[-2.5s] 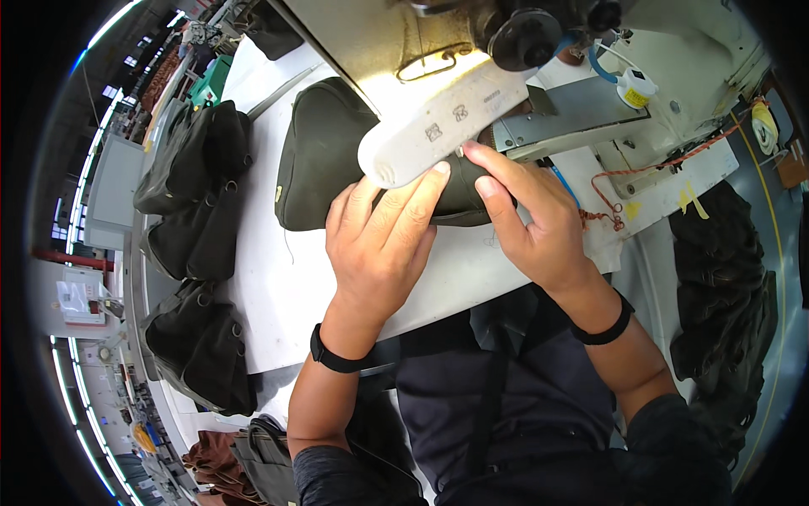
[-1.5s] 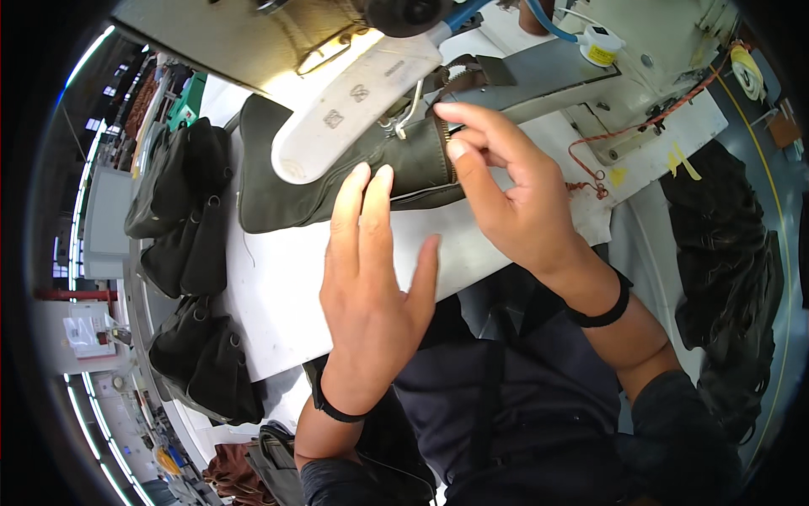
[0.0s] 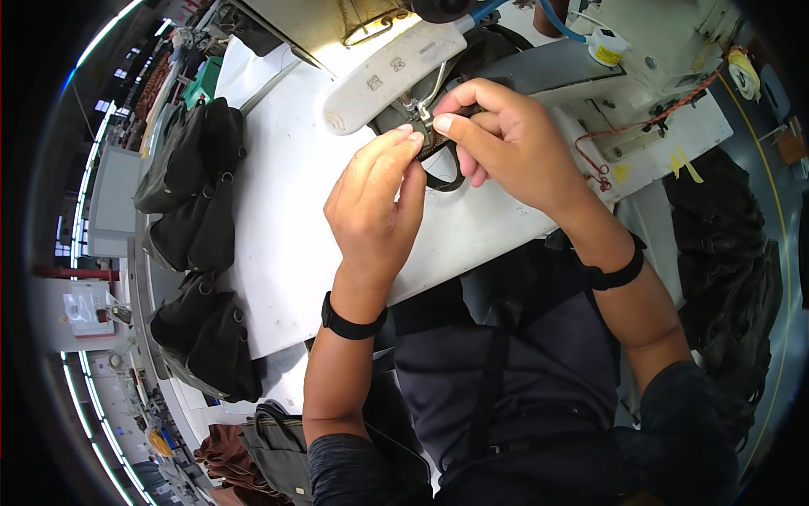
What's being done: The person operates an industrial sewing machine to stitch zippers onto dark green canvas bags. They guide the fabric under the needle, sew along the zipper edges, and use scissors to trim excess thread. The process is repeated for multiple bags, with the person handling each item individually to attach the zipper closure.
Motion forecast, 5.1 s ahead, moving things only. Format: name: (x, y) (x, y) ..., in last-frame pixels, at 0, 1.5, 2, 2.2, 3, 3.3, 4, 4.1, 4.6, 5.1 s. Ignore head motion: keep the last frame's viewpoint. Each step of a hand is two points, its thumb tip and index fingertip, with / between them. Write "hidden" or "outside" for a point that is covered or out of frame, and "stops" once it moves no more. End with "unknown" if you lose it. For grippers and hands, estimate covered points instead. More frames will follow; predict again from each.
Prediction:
dark green canvas bag: (423, 108) (463, 94) (443, 117) (434, 127) (287, 201) (285, 215) (283, 215) (282, 214) (281, 209) (284, 206)
blue thread snips: (542, 148) (542, 148) (542, 148) (542, 148) (536, 150) (508, 155) (386, 171) (406, 168) (400, 177) (538, 133)
left hand: (408, 158)/(417, 138) (409, 160)/(407, 133) (384, 132)/(396, 91) (385, 119)/(397, 86) (325, 215)/(324, 177) (329, 251)/(347, 200) (332, 242)/(346, 193) (330, 241)/(343, 193) (321, 239)/(331, 195) (223, 287)/(184, 274)

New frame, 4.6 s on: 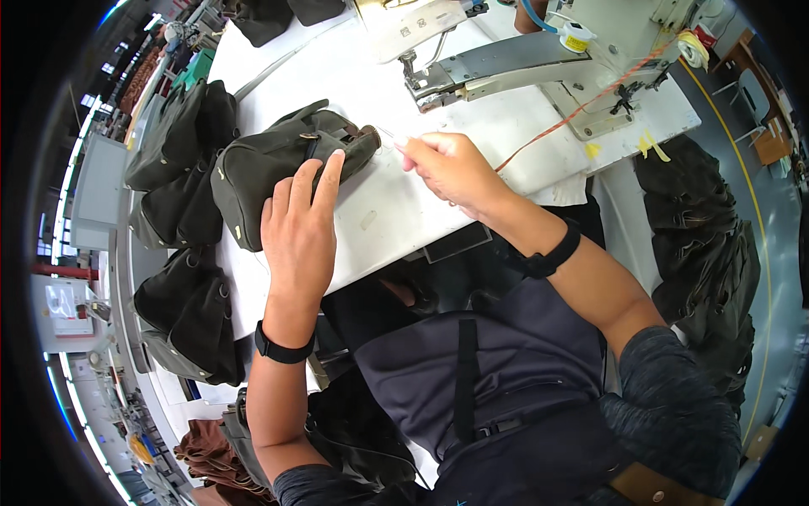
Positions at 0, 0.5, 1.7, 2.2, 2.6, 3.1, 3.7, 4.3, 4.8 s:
dark green canvas bag: (284, 167) (276, 169) (277, 242) (272, 247) (310, 213) (251, 211) (246, 222) (265, 202) outside
blue thread snips: (396, 144) (517, 115) (524, 117) (523, 117) (524, 118) (524, 121) (519, 121) (516, 124) (518, 137)
left hand: (319, 199)/(333, 155) (220, 241)/(180, 228) (302, 310)/(260, 279) (306, 305)/(277, 253) (307, 316)/(287, 257) (259, 272)/(234, 262) (279, 325)/(253, 322) (268, 277)/(253, 266) (318, 33)/(313, 41)
right hand: (402, 147)/(410, 168) (513, 116)/(525, 115) (516, 117)/(527, 116) (518, 119)/(530, 121) (519, 122)/(530, 120) (519, 125)/(530, 122) (515, 127)/(527, 125) (512, 130)/(524, 128) (510, 140)/(519, 136)

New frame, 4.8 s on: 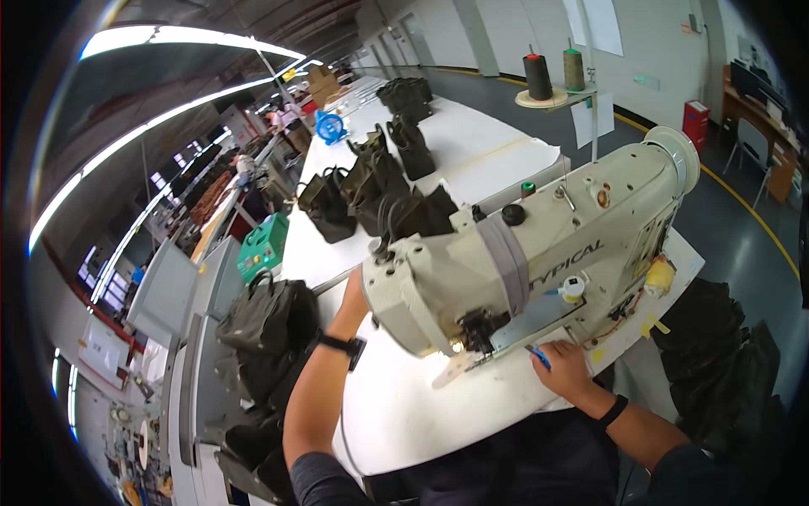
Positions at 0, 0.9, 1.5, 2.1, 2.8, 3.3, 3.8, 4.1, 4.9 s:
dark green canvas bag: (420, 218) (406, 201) (406, 201) hidden hidden hidden hidden hidden hidden
dark green canvas bag: (269, 319) (269, 319) (270, 317) (299, 326) (378, 412) (385, 410) (395, 408) (402, 406) (398, 401)
blue thread snips: (540, 357) (551, 346) (544, 343) (541, 346) (536, 345) (553, 326) (548, 317) (536, 345) (536, 345)
left hand: (386, 269)/(382, 271) (392, 290)/(377, 273) (269, 335)/(250, 324) (280, 318)/(274, 318) (376, 355)/(382, 339) unknown
right hand: (535, 358)/(542, 353) (546, 346)/(552, 340) (540, 342)/(548, 339) (538, 346)/(547, 341) (534, 345)/(542, 341) (541, 331)/(546, 319) (544, 330)/(550, 312) (514, 399)/(513, 385) (467, 396)/(457, 399)

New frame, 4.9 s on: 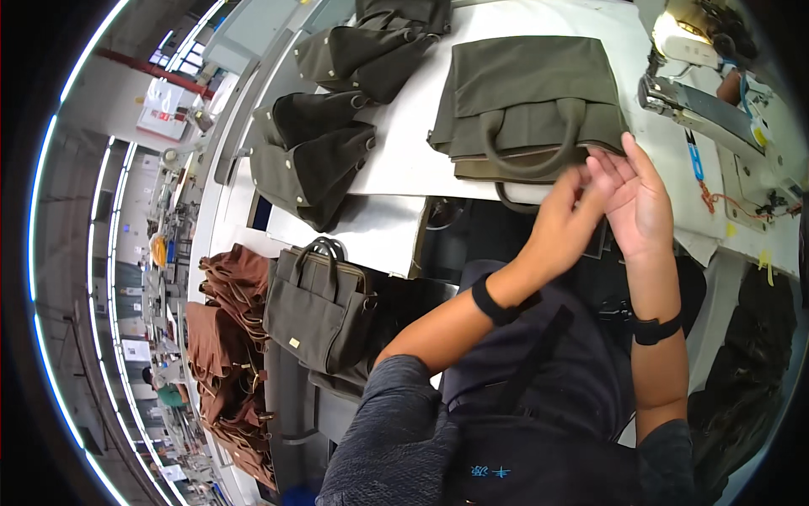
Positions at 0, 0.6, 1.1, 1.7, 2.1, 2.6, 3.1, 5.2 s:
dark green canvas bag: (528, 108) (539, 104) (511, 82) (531, 47) (557, 53) (556, 49) (552, 56) (551, 57)
left hand: (603, 187)/(599, 182) (541, 119)/(585, 118) (513, 52)/(541, 47) (576, 14)/(587, 7) (588, 19)/(602, 11) (570, 10)/(600, 7) (577, 44)/(598, 35) (613, 57)/(635, 57)
right hand: (626, 137)/(605, 140) (600, 181)/(619, 153) (678, 201)/(664, 182) (680, 126)/(677, 99) (656, 73)/(654, 70) (664, 63)/(665, 68) (655, 87)/(663, 86) (649, 60)/(651, 69)

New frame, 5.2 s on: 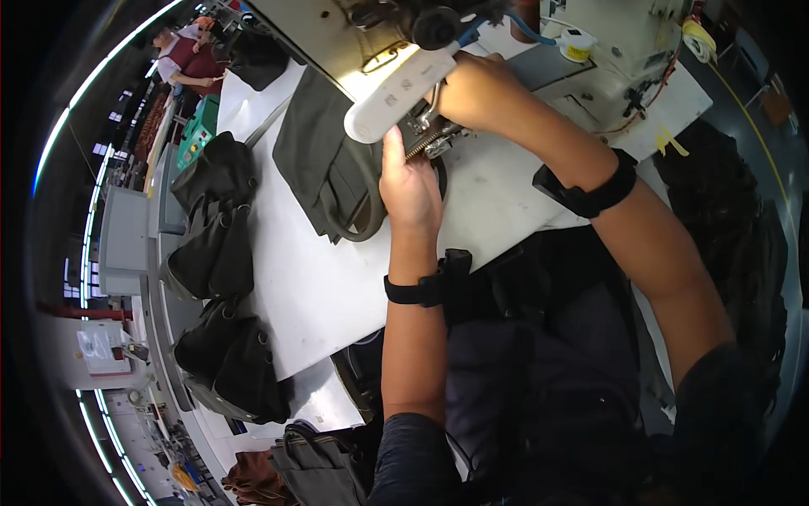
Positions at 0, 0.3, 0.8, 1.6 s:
dark green canvas bag: (339, 154) (343, 160) (355, 163) (377, 170)
left hand: (380, 122)/(405, 94) (397, 139)/(422, 133) (412, 148)/(442, 171) (454, 211)/(448, 214)

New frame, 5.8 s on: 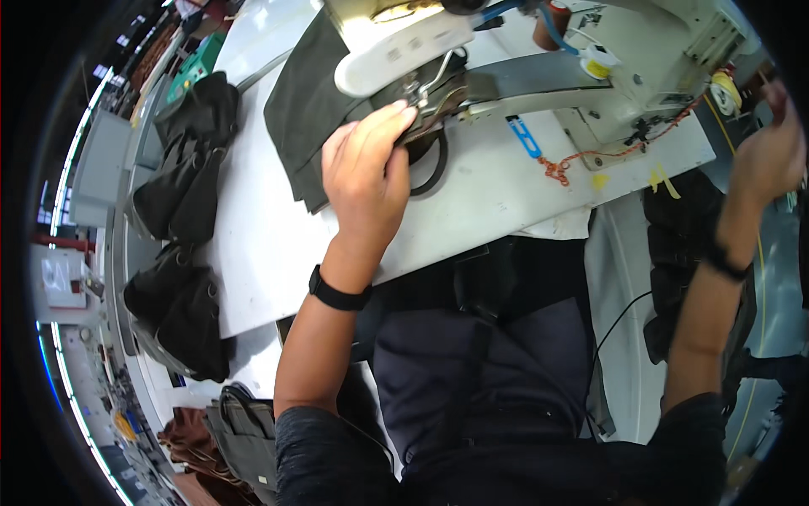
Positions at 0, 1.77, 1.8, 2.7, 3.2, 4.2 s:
dark green canvas bag: (341, 114) (329, 117) (329, 117) (327, 117) (331, 122) (324, 119)
left hand: (388, 146)/(406, 118) (389, 148)/(404, 130) (389, 147)/(403, 129) (400, 137)/(406, 124) stops

